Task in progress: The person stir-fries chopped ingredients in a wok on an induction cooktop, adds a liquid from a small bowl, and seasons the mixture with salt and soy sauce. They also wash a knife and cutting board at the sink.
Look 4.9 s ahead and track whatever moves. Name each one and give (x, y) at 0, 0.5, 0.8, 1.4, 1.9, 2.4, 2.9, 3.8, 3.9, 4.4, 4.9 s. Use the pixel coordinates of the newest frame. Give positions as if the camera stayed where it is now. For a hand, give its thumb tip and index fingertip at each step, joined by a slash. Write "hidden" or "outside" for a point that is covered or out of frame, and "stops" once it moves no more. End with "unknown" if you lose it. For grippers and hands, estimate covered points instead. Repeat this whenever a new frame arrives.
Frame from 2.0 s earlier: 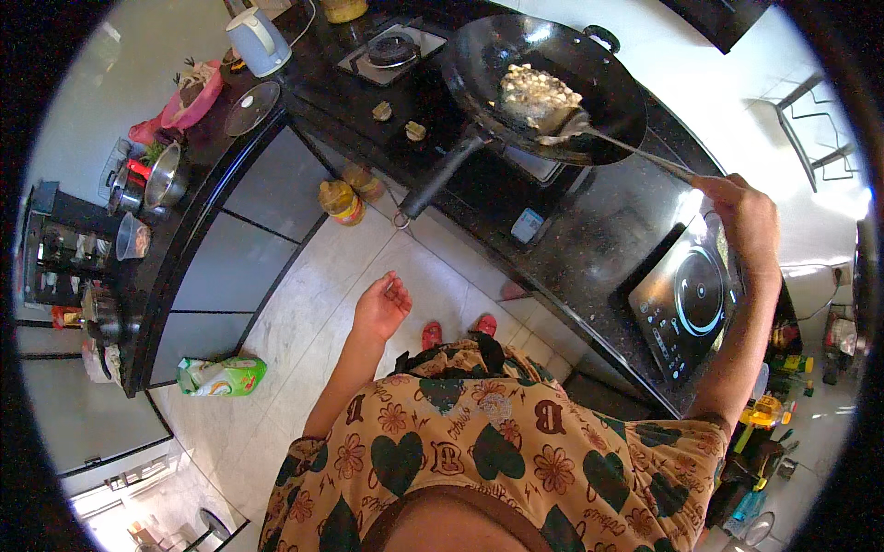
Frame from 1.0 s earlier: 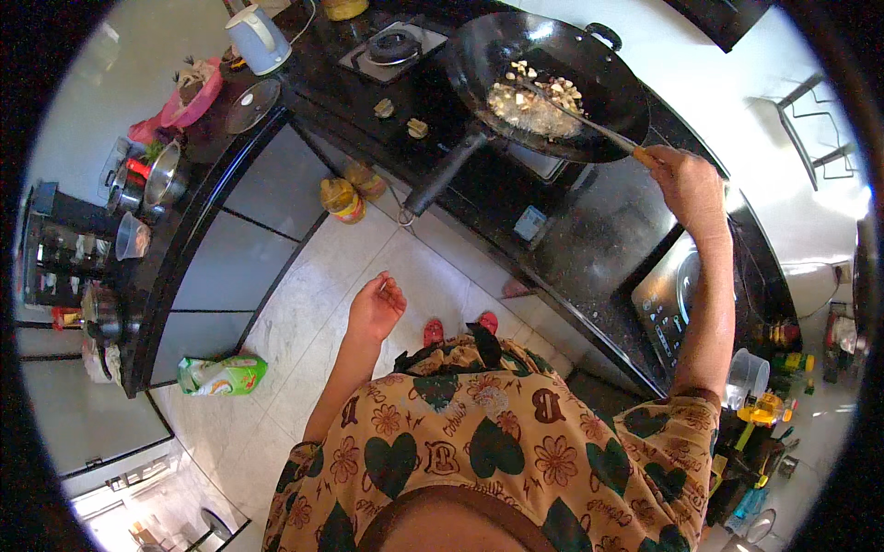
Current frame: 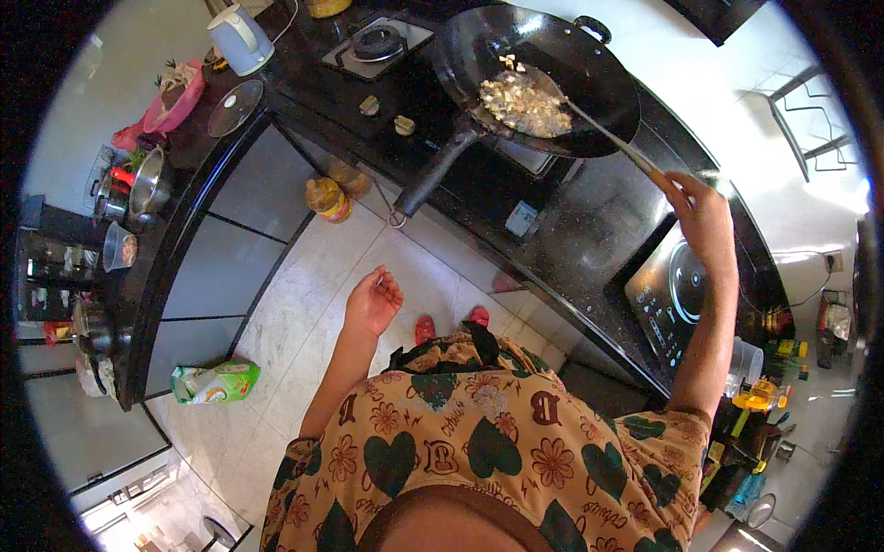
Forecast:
metal spatula with wooden handle: (608, 134) (586, 121) (626, 177) (577, 105) (592, 111) (576, 156) (582, 88) (611, 143) (601, 150) (610, 174) (618, 168)
left hand: (378, 271)/(381, 269) (368, 278)/(372, 275) (374, 275)/(377, 272) (371, 276)/(375, 274) (377, 270)/(382, 268) (377, 272)/(381, 270) (379, 270)/(382, 269) (390, 269)/(393, 267) (388, 271)/(390, 269) (396, 291)/(397, 291) (448, 305)/(449, 306)
right hand: (673, 188)/(671, 175) (650, 160)/(645, 147) (713, 221)/(703, 204) (640, 154)/(625, 132) (643, 153)/(635, 139) (657, 215)/(650, 193) (630, 139)/(629, 124) (673, 214)/(672, 199) (662, 217)/(661, 200) (632, 250)/(645, 225) (552, 414)/(557, 415)

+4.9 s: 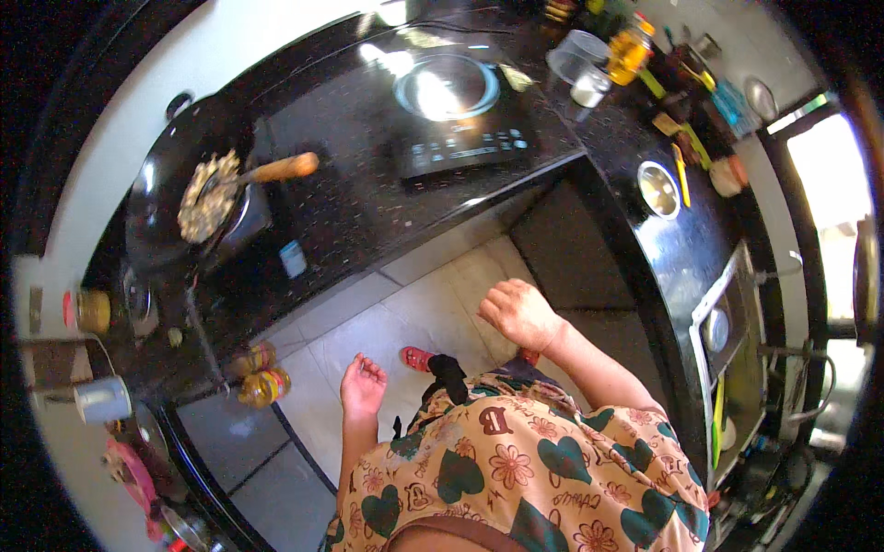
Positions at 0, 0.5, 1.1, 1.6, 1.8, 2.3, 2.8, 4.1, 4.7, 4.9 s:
glass salt jar with black lid: (591, 87) (591, 87) (591, 87) (591, 87) (591, 87) (554, 78) (587, 94) (610, 275) (507, 246) (507, 240)
reddish-brown cleaning cloth: hidden (711, 496) (711, 496) (711, 496) (711, 496) (711, 496) (711, 496) (730, 299) (691, 238) (700, 225)
left hand: (357, 358)/(359, 357) (500, 322)/(503, 324) (584, 230)/(586, 231) (568, 134)/(566, 138) (579, 108)/(560, 91) (557, 90)/(544, 71) (587, 102)/(571, 76) (596, 276)/(568, 250) (498, 257)/(466, 234) (498, 252)/(465, 230)
right hand: (491, 320)/(495, 315) (672, 304)/(673, 296) (710, 319)/(724, 299) (693, 250)/(702, 227) (692, 250)/(698, 232) (683, 292)/(686, 286) (719, 388)/(732, 384) (720, 301)/(730, 296) (677, 230)/(691, 219) (685, 213)/(697, 204)

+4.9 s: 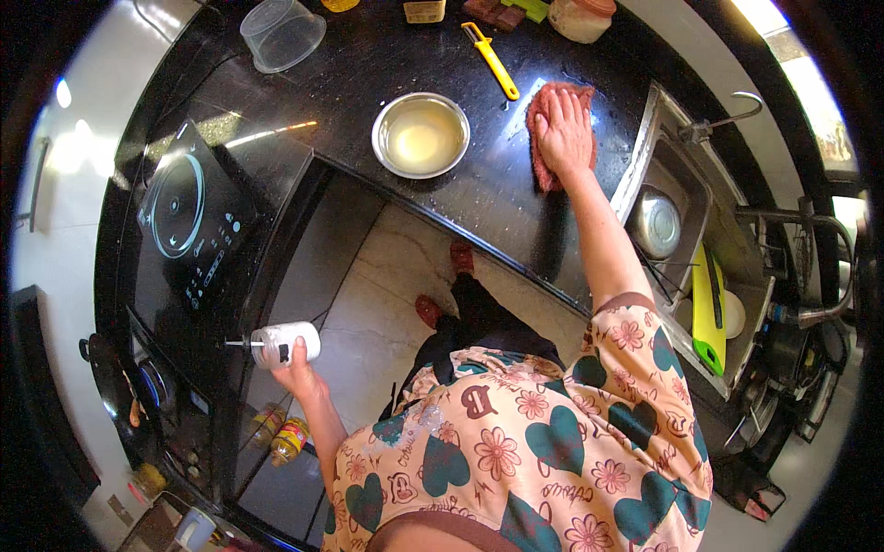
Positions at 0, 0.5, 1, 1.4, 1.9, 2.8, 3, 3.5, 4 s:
metal spatula with wooden handle: (134, 403) (134, 403) (134, 403) (134, 403) (134, 403) (134, 403) (134, 403) (128, 331) (131, 419)
glass salt jar with black lid: (283, 345) (278, 301) (294, 292) (266, 347) (313, 410) (277, 439) (275, 452) (270, 504) (263, 530)
reddish-brown cleaning cloth: (559, 131) (604, 90) (605, 169) (581, 228) (566, 293) stops
left hand: (299, 340)/(268, 333) (292, 299)/(258, 296) (313, 291)/(279, 278) (312, 337)/(275, 323) (346, 396)/(295, 392) (305, 421)/(277, 437) (299, 430)/(277, 447) (287, 488)/(270, 497) (274, 513)/(265, 521)
right hand: (539, 115)/(554, 92) (586, 73)/(609, 66) (595, 151)/(626, 144) (574, 209)/(605, 190) (291, 396)/(267, 381) (251, 428)/(235, 423) (196, 403)/(187, 396) (128, 304)/(130, 292) (103, 406)/(100, 391)

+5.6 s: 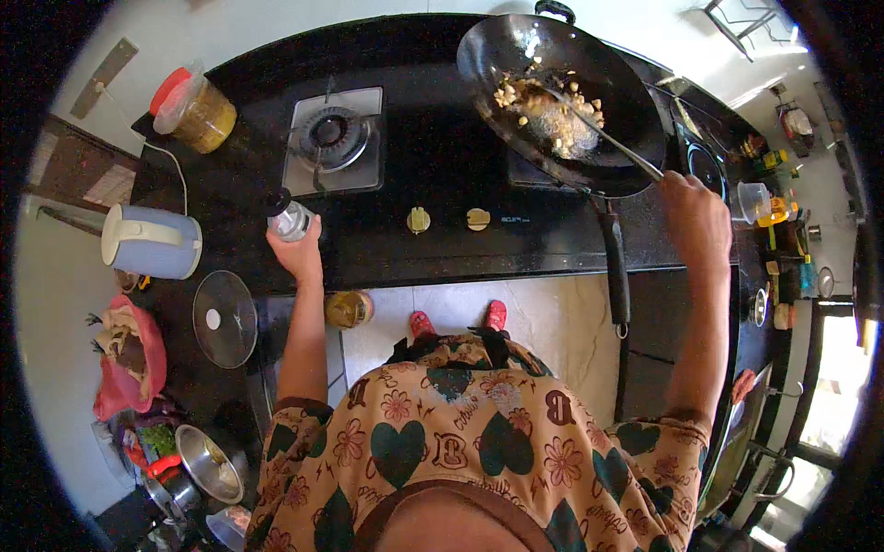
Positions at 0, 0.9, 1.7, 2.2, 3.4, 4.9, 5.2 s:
metal spatula with wooden handle: (610, 139) (637, 122) (653, 143) (620, 121) (620, 125) (680, 217) (667, 167)
left hand: (319, 215)/(283, 216) (299, 258)/(264, 261) (312, 296)/(289, 291) (312, 304)/(292, 300) (314, 301)/(297, 293) stops
right hand: (676, 186)/(679, 186) (682, 173)/(684, 170) (708, 191)/(710, 194) (679, 163)/(680, 161) (677, 162)/(675, 158) (756, 244)/(756, 242) (737, 207)/(735, 202)

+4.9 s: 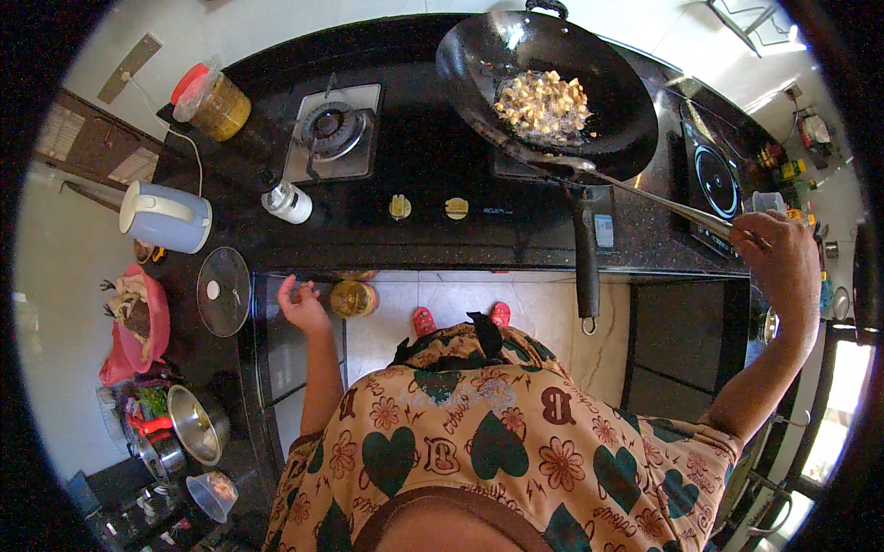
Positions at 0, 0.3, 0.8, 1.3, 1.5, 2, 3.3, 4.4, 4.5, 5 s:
metal spatula with wooden handle: (649, 197) (633, 145) (640, 134) (630, 142) (635, 128) (612, 122) (651, 154) (622, 159) (631, 156) (620, 156)
left hand: (304, 285)/(292, 277) (304, 283)/(291, 274) (309, 287)/(299, 279) (386, 326)/(382, 318) (369, 352)/(366, 350) (363, 326)/(363, 323) (366, 335)/(364, 331) stops
right hand: (741, 227)/(743, 226) (718, 187)/(716, 182) (716, 182)/(708, 166) (700, 189)/(700, 188) (693, 190)/(693, 186) (664, 184)/(665, 177) (704, 222)/(704, 209) (689, 226)/(691, 219) (691, 222)/(693, 216) (680, 214)/(683, 209)

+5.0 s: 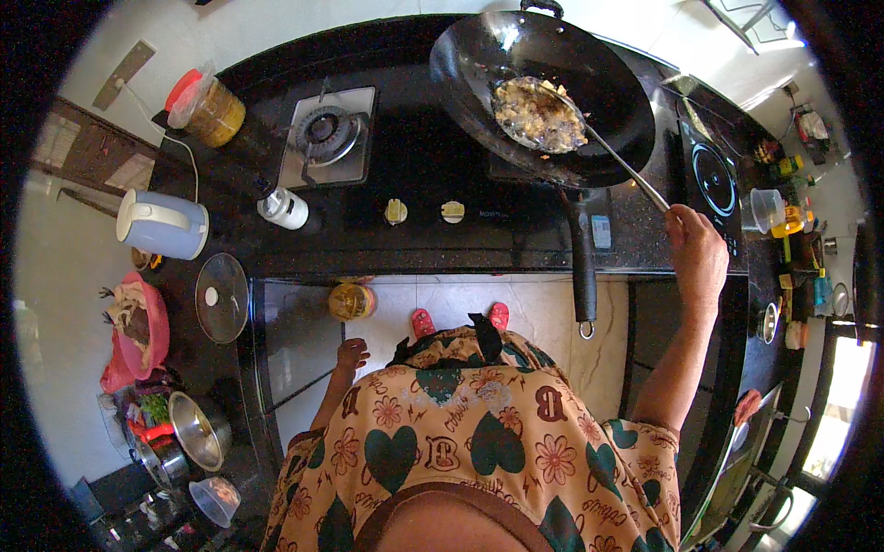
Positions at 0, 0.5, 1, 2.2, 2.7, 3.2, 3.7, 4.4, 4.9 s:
metal spatula with wooden handle: (616, 157) (622, 163) (610, 145) (603, 162) (641, 157) (614, 183) (620, 131) (604, 150) (611, 145)
glass salt jar with black lid: (280, 207) (280, 207) (280, 207) (280, 207) (280, 207) (280, 207) (280, 207) (281, 203) (323, 224)
left hand: (365, 345)/(363, 340) (365, 346)/(363, 341) (362, 340)/(365, 336) (283, 246)/(257, 246) (310, 264)/(289, 253) (301, 270)/(283, 258) (293, 224)/(253, 227) (301, 202)/(269, 204) (350, 235)/(311, 214)
right hand: (677, 215)/(680, 210) (685, 219)/(688, 216) (665, 192)/(669, 187) (673, 230)/(673, 223) (696, 234)/(699, 232) (697, 254)/(698, 242) (677, 192)/(679, 189) (660, 207)/(659, 201) (666, 203)/(667, 191)

